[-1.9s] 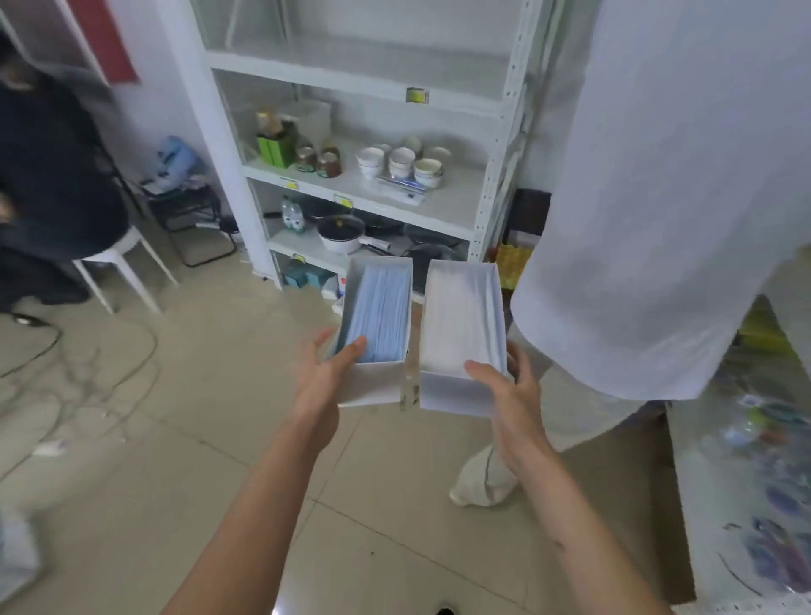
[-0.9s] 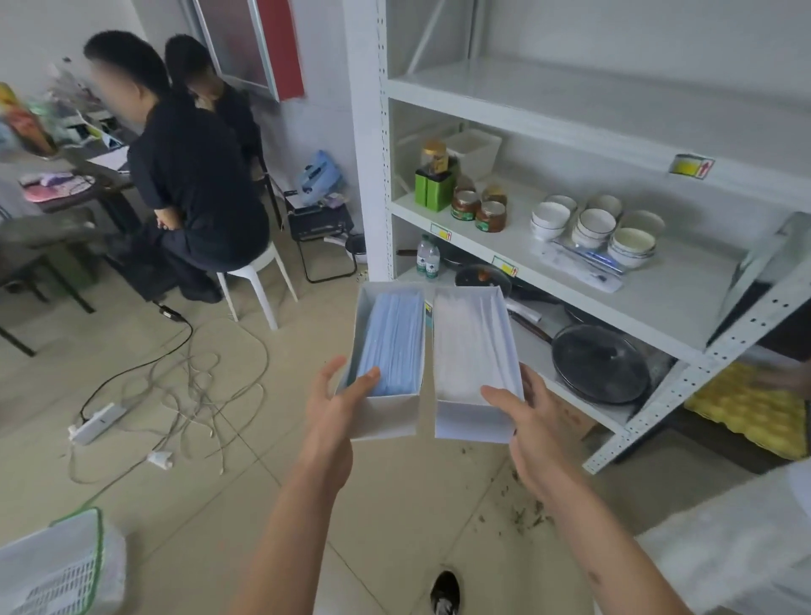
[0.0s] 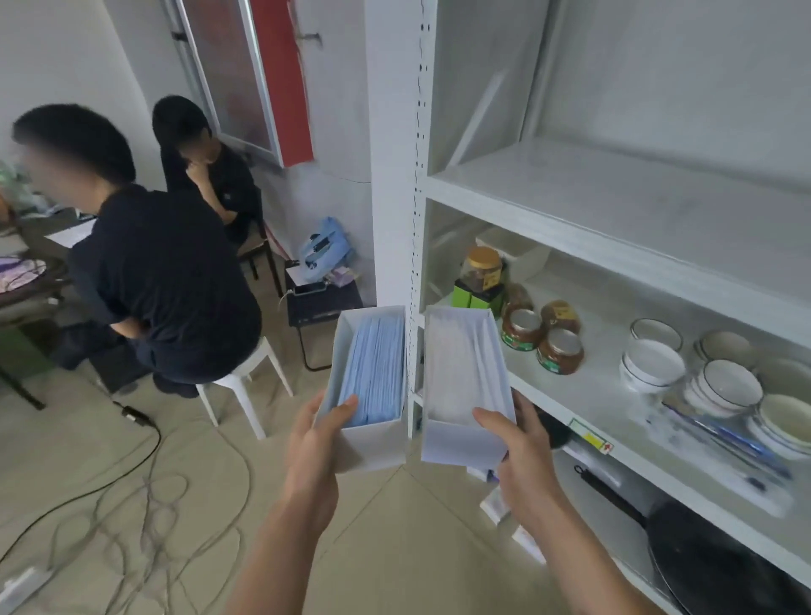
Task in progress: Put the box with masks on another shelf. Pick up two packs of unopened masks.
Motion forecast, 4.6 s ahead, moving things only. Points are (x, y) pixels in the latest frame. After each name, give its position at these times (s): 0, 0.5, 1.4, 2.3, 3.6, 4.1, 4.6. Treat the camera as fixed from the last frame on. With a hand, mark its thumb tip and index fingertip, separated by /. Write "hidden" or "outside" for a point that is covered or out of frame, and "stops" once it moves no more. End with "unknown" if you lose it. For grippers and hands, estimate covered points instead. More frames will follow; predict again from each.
open box of blue masks: (370, 387) (421, 207) (490, 139) (490, 118) hidden hidden hidden
open box of white masks: (465, 384) (501, 193) (530, 136) (526, 129) hidden hidden hidden
left hand: (359, 401)/(351, 388) (399, 212)/(403, 207) (482, 121)/(483, 134) (630, 166)/(660, 149) unknown
right hand: (477, 414)/(491, 385) (511, 235)/(526, 213) (551, 131)/(570, 153) (683, 229)/(706, 218) unknown

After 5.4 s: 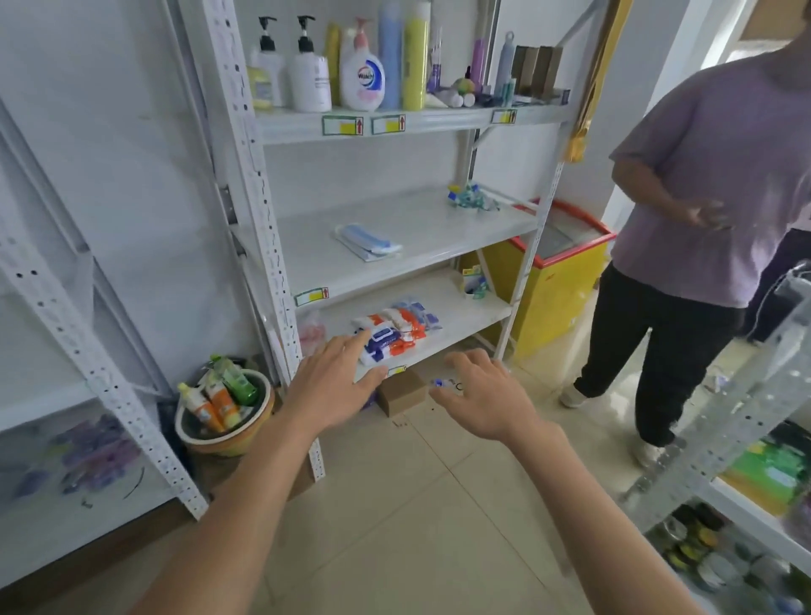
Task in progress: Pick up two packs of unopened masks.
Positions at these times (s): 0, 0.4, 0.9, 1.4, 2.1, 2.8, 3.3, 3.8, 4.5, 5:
sealed pack of blue masks: hidden hidden (365, 243) (365, 243) (360, 239) (371, 246) (430, 225) (493, 247) (617, 364) (768, 578)
sealed pack of blue masks: (367, 240) (367, 240) (367, 240) (367, 240) (370, 236) (407, 237) (470, 222) (533, 255) (622, 392) outside
left hand: (384, 363)/(367, 323) (387, 300)/(373, 278) (364, 245)/(353, 232) (373, 236)/(364, 236) (364, 252)/(364, 250) (372, 252)/(366, 249) (431, 231)/(425, 229) (486, 249)/(490, 248) (605, 360)/(614, 362) (753, 566)/(765, 572)
right hand: (433, 385)/(447, 355) (426, 303)/(434, 286) (398, 245)/(406, 238) (392, 230)/(396, 225) (373, 244)/(389, 247) (400, 241)/(406, 245) (459, 231)/(466, 231) (515, 268)/(529, 270) (572, 399)/(611, 419) outside

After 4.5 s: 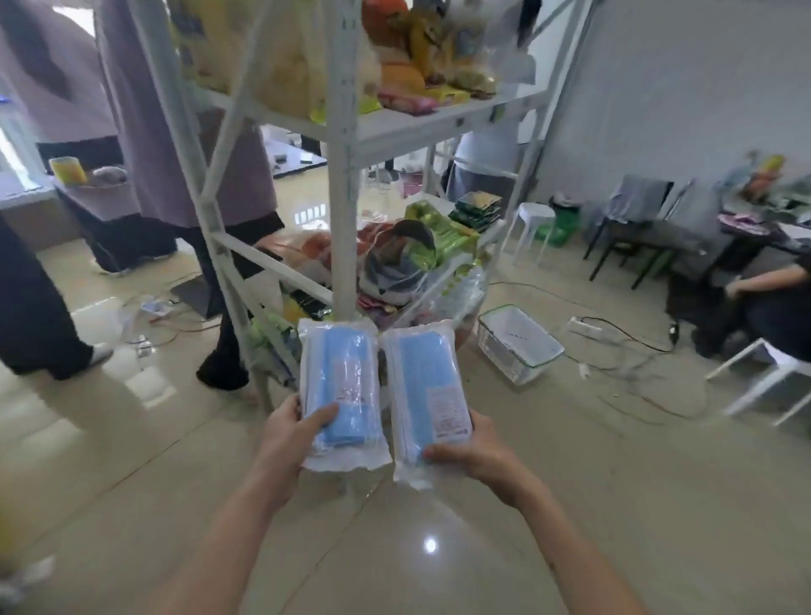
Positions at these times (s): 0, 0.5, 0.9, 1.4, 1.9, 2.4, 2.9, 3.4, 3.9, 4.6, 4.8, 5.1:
sealed pack of blue masks: (342, 393) (523, 356) (611, 324) (734, 330) outside outside outside outside outside outside outside outside
sealed pack of blue masks: (427, 399) (612, 389) (693, 368) outside outside outside outside outside outside outside outside outside
left hand: (338, 405)/(325, 396) (518, 361)/(505, 356) (604, 330)/(593, 328) (725, 335)/(713, 332) (808, 324)/(797, 323) outside outside outside outside outside outside outside
right hand: (423, 457)/(430, 418) (596, 429)/(602, 411) (666, 395)/(678, 388) (787, 392)/(803, 389) outside outside outside outside outside outside outside outside

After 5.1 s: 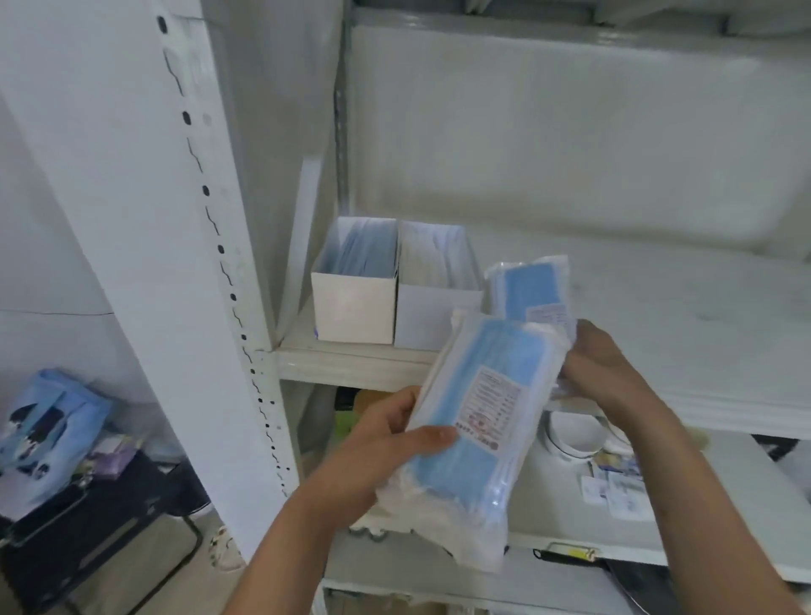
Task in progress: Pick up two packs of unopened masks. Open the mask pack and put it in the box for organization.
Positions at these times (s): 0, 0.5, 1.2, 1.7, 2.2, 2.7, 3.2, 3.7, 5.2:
sealed pack of blue masks: (479, 425) (560, 336) (534, 309) (500, 297) (465, 292) stops
left hand: (457, 434)/(454, 403) (544, 349)/(528, 341) (424, 270)/(440, 270) (392, 276)/(388, 263) (381, 259)/(383, 267) (386, 269)/(392, 263) (402, 271)/(414, 277) (395, 276)/(401, 265) (412, 265)/(406, 275)
right hand: (529, 351)/(531, 346) (622, 289)/(580, 338) (556, 307)/(571, 304) (512, 297)/(538, 279) (481, 254)/(474, 238) (432, 259)/(428, 269) (428, 262)/(441, 266) (400, 266)/(412, 237) (423, 256)/(435, 243)

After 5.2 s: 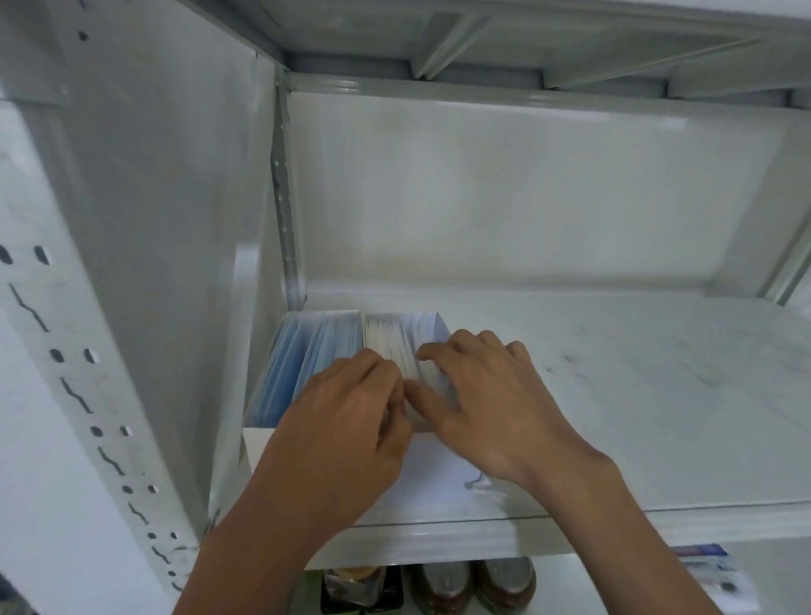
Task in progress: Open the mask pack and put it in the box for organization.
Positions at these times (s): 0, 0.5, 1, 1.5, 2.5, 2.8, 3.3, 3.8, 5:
left hand: (397, 400)/(391, 418) (391, 406)/(408, 399) (381, 419)/(416, 396) (407, 400)/(431, 392) (414, 399)/(423, 403) (411, 399)/(419, 402) (413, 384)/(416, 403) (404, 389)/(408, 401) (410, 389)/(415, 394)
right hand: (408, 380)/(417, 349) (436, 387)/(416, 358) (431, 375)/(426, 361) (460, 373)/(431, 347) (445, 375)/(429, 354) (455, 377)/(440, 377) (435, 391)/(434, 361) (420, 375)/(455, 392) (433, 369)/(439, 329)

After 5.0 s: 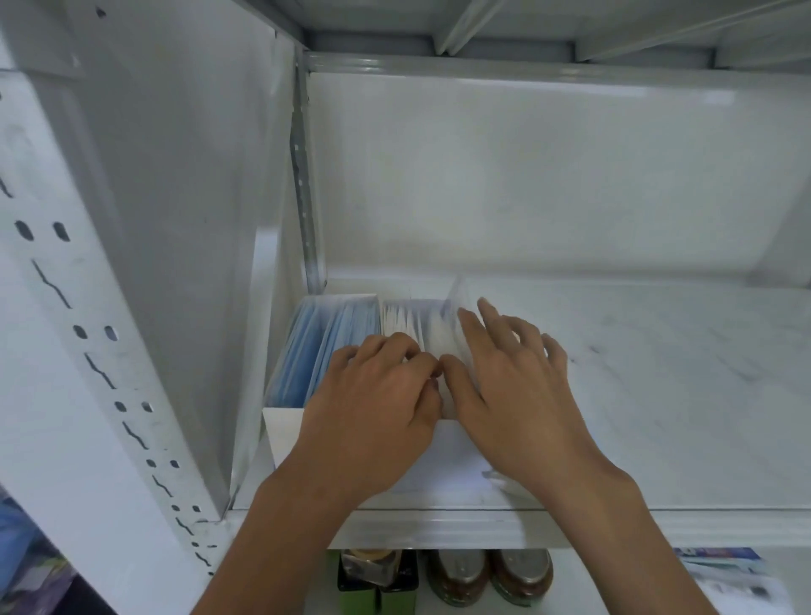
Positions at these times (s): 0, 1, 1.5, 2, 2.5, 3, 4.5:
left hand: (427, 375)/(433, 381) (427, 376)/(430, 382) (405, 386)/(411, 395) (406, 390)/(415, 400) (407, 386)/(412, 398) (403, 387)/(412, 388) (368, 359)/(322, 378)
right hand: (450, 356)/(458, 315) (431, 347)/(436, 323) (436, 360)/(436, 313) (451, 363)/(450, 329) (415, 344)/(437, 323) (410, 379)/(416, 362) (433, 379)/(381, 364)

